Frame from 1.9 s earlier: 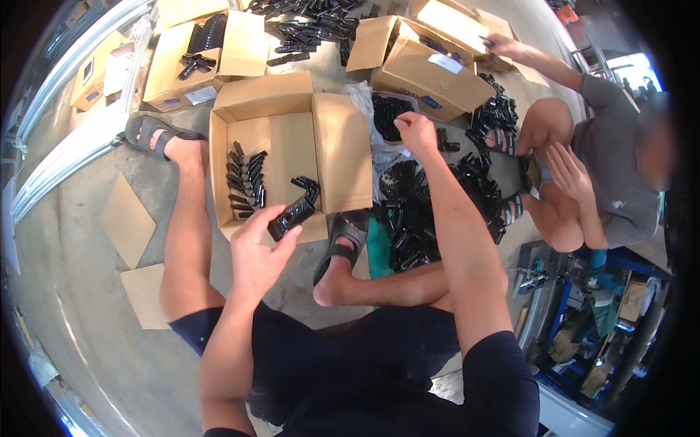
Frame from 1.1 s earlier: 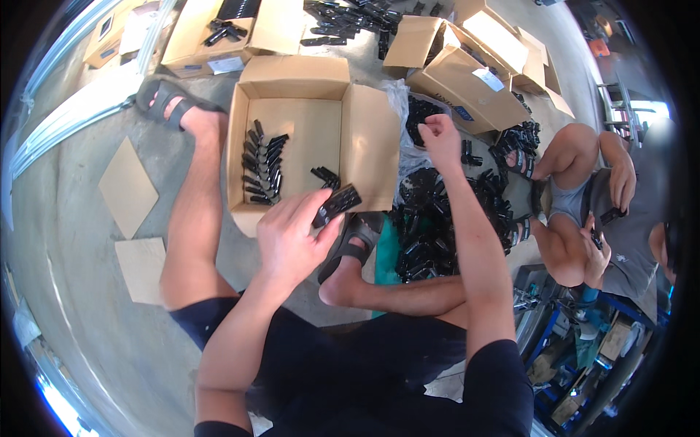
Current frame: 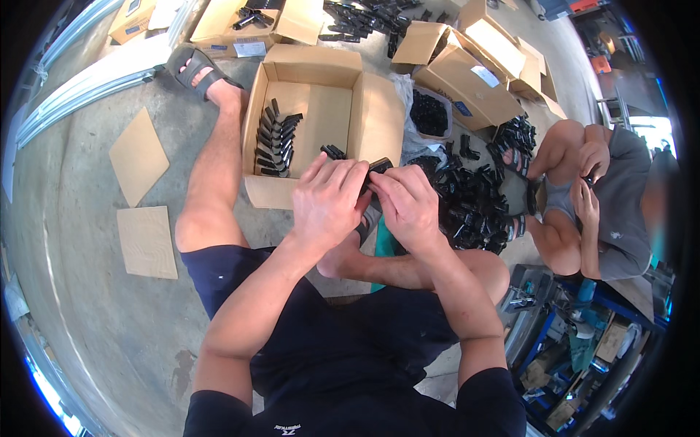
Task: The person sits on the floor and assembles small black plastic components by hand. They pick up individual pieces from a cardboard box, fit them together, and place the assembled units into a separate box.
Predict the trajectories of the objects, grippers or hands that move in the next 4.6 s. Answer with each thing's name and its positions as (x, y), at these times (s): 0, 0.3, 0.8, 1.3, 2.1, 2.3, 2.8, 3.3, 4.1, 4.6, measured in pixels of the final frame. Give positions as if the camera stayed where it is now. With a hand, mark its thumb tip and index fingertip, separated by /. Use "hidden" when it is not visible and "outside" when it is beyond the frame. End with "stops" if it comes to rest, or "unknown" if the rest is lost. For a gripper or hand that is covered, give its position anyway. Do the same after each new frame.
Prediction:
black L-shaped pipe joint: (375, 172) (375, 171) (375, 184) (378, 178) (340, 162) (346, 160) (348, 160) (355, 164) stops
left hand: (364, 189)/(365, 164) (365, 190)/(365, 166) (373, 199)/(368, 175) (371, 191)/(371, 170) (327, 149)/(331, 145) (329, 149)/(335, 145) (334, 151)/(339, 149) (344, 162)/(341, 154) stops
right hand: (375, 185)/(375, 173) (377, 184)/(376, 169) (388, 190)/(380, 164) (384, 182)/(379, 164) (405, 166)/(407, 166) (405, 168)/(406, 167) (405, 153)/(404, 150) (369, 166)/(364, 164) (364, 165)/(359, 170) (365, 168)/(364, 171)

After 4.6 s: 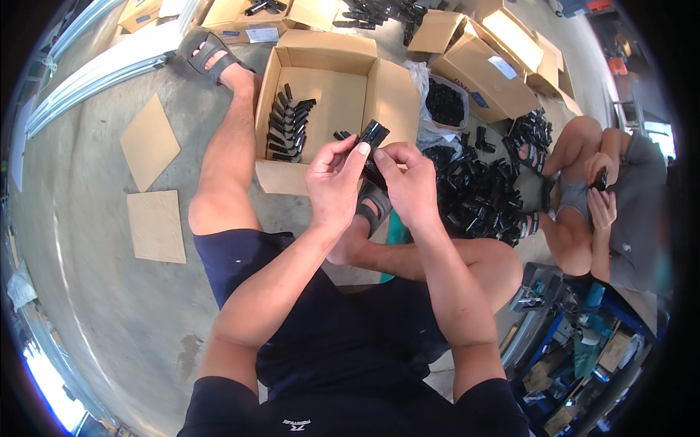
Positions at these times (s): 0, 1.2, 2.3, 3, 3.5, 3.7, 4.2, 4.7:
right hand: (379, 155)/(378, 159) (383, 155)/(381, 153) (386, 155)/(381, 161) (388, 157)/(385, 156) (389, 158)/(387, 158) (389, 159)/(388, 159) (390, 159)/(388, 160) (385, 192)/(379, 158)

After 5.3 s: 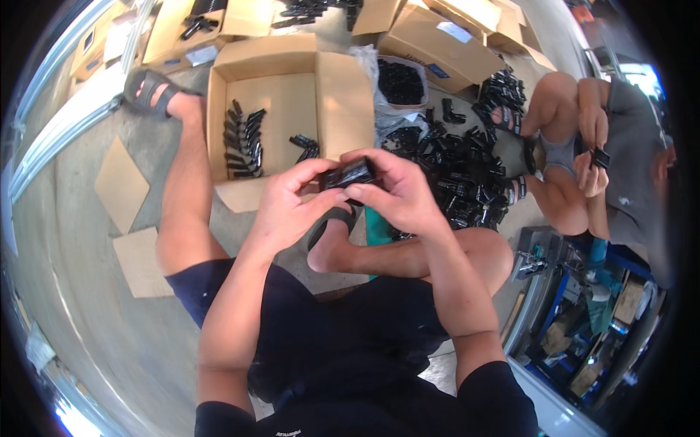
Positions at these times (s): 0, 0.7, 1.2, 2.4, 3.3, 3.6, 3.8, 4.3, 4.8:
black L-shaped pipe joint: (350, 175) (333, 168) (333, 160) (339, 171) (336, 179) (338, 176) (345, 173) (348, 169) (324, 162)
left hand: (342, 197)/(341, 166) (333, 178)/(327, 163) (329, 176)/(319, 151) (334, 189)/(326, 168) (338, 187)/(328, 166) (337, 188)/(332, 166) (342, 188)/(331, 165) (344, 186)/(338, 160) (306, 159)/(308, 145)
right hand: (351, 190)/(345, 159) (404, 91)/(407, 92) (398, 86)/(396, 85) (350, 179)/(341, 165) (353, 180)/(341, 158) (352, 182)/(343, 161) (356, 181)/(356, 137) (359, 177)/(354, 146) (402, 121)/(403, 120)

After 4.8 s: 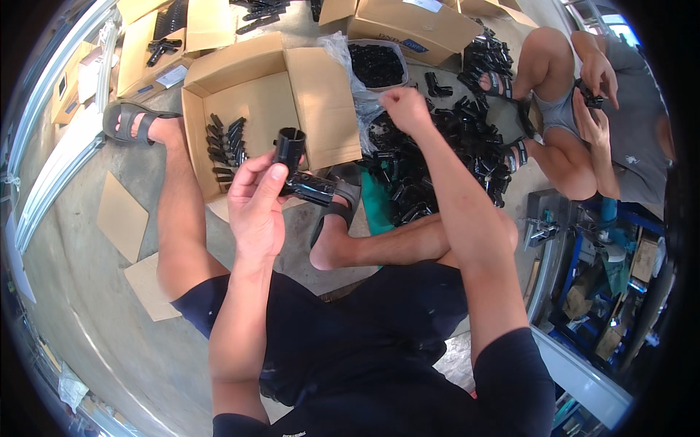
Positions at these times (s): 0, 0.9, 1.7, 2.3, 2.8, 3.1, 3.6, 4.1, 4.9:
right hand: (379, 103)/(381, 103) (361, 129)/(364, 125) (299, 164)/(298, 163) (305, 168)/(302, 171) (303, 172)/(303, 176) (306, 167)/(304, 170) (307, 166)/(305, 169) (310, 174)/(310, 171) (310, 173)/(311, 168)

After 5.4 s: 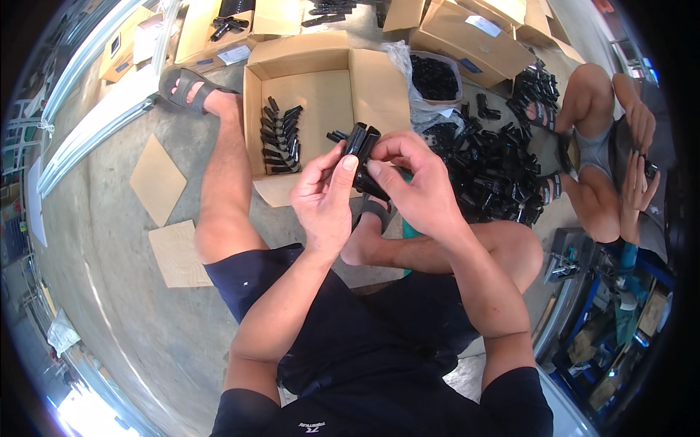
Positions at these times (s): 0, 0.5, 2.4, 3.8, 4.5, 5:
left hand: (349, 163)/(343, 145) (349, 163)/(344, 145) (408, 210)/(400, 194) (203, 282)/(222, 267) (207, 325)/(186, 318) (95, 327)/(99, 246)

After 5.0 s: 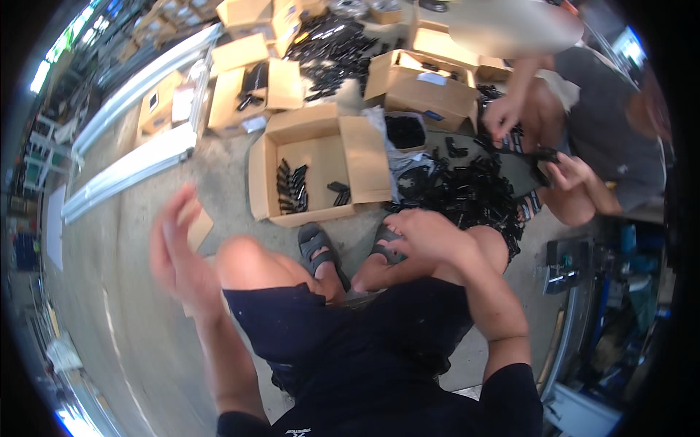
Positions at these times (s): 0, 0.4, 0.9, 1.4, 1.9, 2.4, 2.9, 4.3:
black L-shaped pipe joint: hidden hidden hidden (278, 117) (254, 106) (268, 104) (335, 153) (345, 168)
black L-shaped pipe joint: (340, 193) (340, 193) (340, 193) (340, 193) (341, 165) (343, 127) (357, 166) hidden
left hand: (167, 225)/(181, 195) (302, 89)/(306, 95) (265, 101)/(266, 106) (275, 125)/(266, 119) (261, 97)/(263, 106) (273, 103)/(281, 104) (340, 161)/(339, 147) (351, 176)/(347, 176)
right hand: (389, 244)/(393, 228) (328, 185)/(332, 180) (306, 170)/(306, 166) (287, 104)/(286, 116) (321, 192)/(324, 190) (353, 118)/(352, 117) (365, 158)/(364, 154) (345, 298)/(308, 280)

